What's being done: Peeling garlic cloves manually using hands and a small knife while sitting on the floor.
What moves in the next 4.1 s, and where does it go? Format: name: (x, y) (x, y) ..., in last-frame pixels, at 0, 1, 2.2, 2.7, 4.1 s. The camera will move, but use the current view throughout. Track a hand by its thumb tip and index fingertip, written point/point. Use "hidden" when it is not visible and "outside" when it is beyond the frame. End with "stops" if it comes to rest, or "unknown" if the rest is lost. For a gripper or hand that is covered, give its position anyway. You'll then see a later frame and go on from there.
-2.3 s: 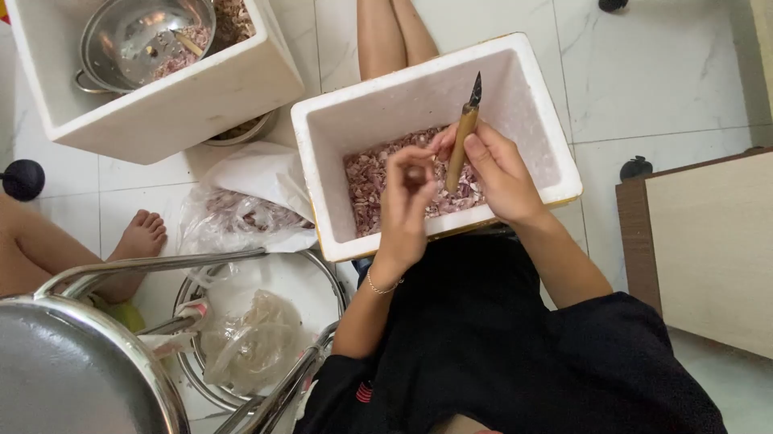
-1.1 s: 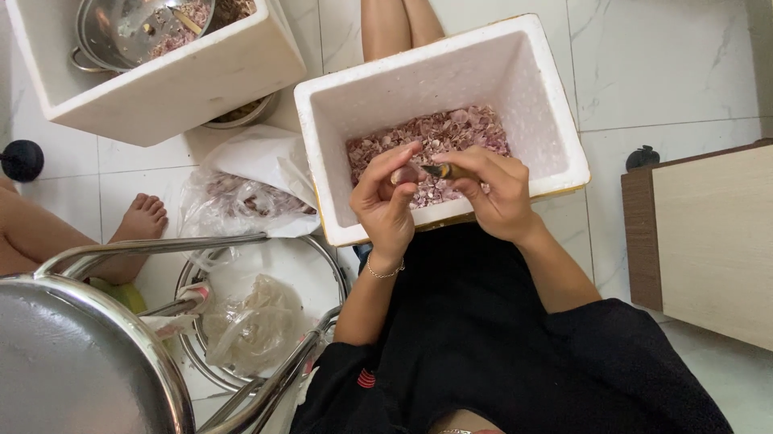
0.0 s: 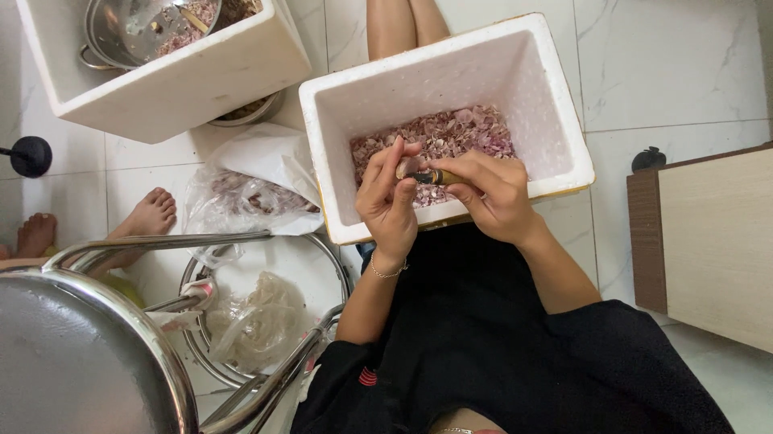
left hand: (412, 179)/(398, 138) (409, 176)/(401, 137) (408, 167)/(406, 130) (410, 167)/(406, 130) (418, 169)/(418, 139)

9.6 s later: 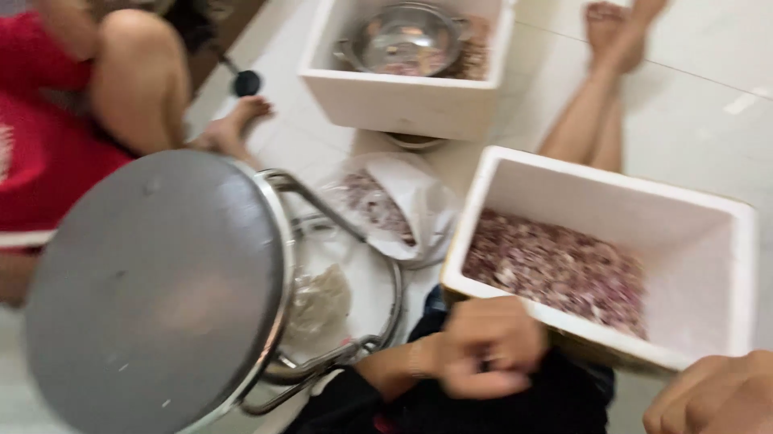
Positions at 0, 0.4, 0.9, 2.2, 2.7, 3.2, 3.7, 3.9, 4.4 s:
small wooden-handled knife: hidden hidden hidden (560, 258) (556, 254) (561, 257) (565, 256) (564, 257) (573, 247)
left hand: (519, 378)/(504, 371) (395, 414)/(374, 402) (536, 243)/(544, 265) (525, 233)/(531, 211) (528, 241)/(526, 218) (530, 243)/(523, 227) (530, 244)/(523, 229) (530, 242)/(521, 226) (524, 236)/(517, 220)
right hand: (678, 399)/(711, 418) outside outside (556, 261)/(553, 231) (557, 261)/(546, 233) (563, 260)/(540, 232) (565, 259)/(548, 232) (565, 259)/(549, 232) (559, 253)/(560, 227)

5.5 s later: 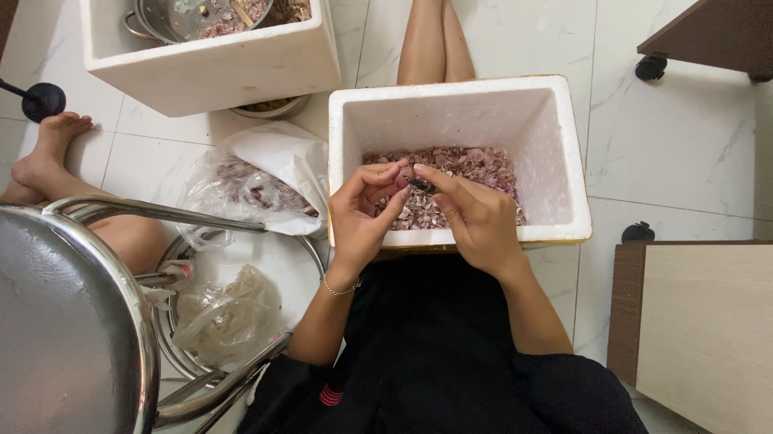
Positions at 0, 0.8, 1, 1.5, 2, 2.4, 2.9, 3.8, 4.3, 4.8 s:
small wooden-handled knife: (436, 190) (435, 193) (435, 194) (434, 195) (435, 195) (431, 197) (443, 196) (461, 194) (446, 171) (410, 174)
left hand: (411, 190)/(398, 174) (418, 193)/(403, 182) (418, 194)/(401, 181) (416, 192)/(399, 180) (415, 196)/(399, 180) (400, 187)/(391, 178) (397, 187)/(387, 179) (404, 185)/(406, 161) (400, 193)/(420, 196) (429, 189)/(434, 183)
right hand: (436, 196)/(417, 169) (444, 190)/(415, 168) (448, 187)/(419, 164) (441, 198)/(415, 176) (440, 197)/(411, 177) (435, 199)/(409, 180) (436, 199)/(408, 181) (439, 196)/(436, 183) (450, 186)/(434, 156) (427, 207)/(433, 180)

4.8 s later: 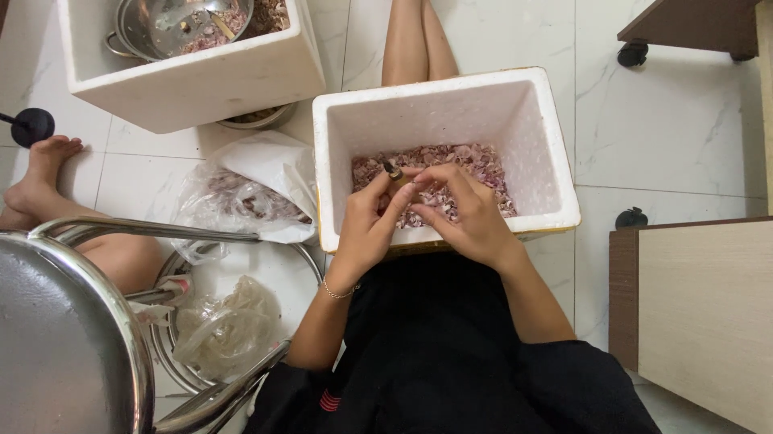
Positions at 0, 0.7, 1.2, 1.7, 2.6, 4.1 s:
small wooden-handled knife: (394, 175) (396, 181) (395, 184) (397, 189) (420, 176) (483, 185)
left hand: (413, 188)/(418, 181) (411, 192)/(418, 184) (417, 194)/(425, 183) (413, 198)/(421, 189) (423, 188)/(428, 166) (462, 183)/(457, 131)
right hand: (412, 206)/(415, 179) (681, 349)/(730, 313) (732, 404)/(757, 386) unknown

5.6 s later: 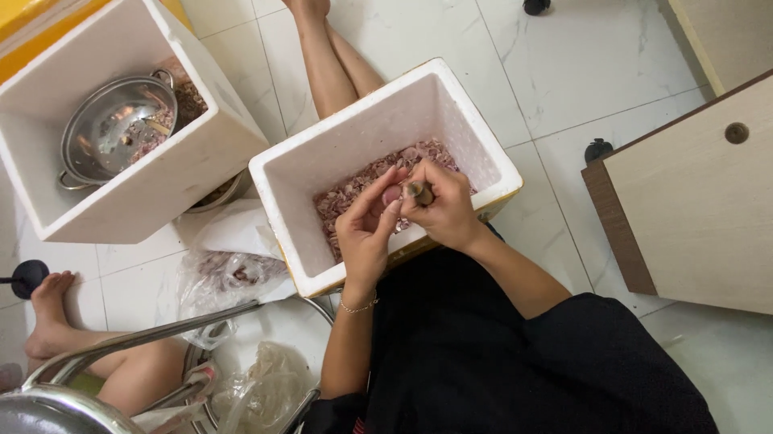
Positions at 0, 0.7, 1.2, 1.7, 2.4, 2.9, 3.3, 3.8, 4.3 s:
small wooden-handled knife: (419, 193) (434, 185) (429, 201) (419, 204) (382, 188) (372, 206) (365, 207) (369, 205) (370, 202)
purple garlic clove: (393, 194) (401, 192) (393, 192) (377, 192) (344, 203) stops
left hand: (405, 205)/(395, 169) (408, 205)/(392, 181) (385, 199)/(388, 182) (383, 196)/(366, 171) (340, 208)/(334, 179) (344, 213)/(336, 191) stops
right hand: (399, 192)/(406, 194) (406, 187)/(410, 188) (398, 196)/(405, 196) (394, 200)/(399, 201) (384, 201)/(369, 174) (379, 207)/(358, 191) (374, 204)/(340, 194) (374, 203)/(342, 197) (380, 196)/(348, 194)

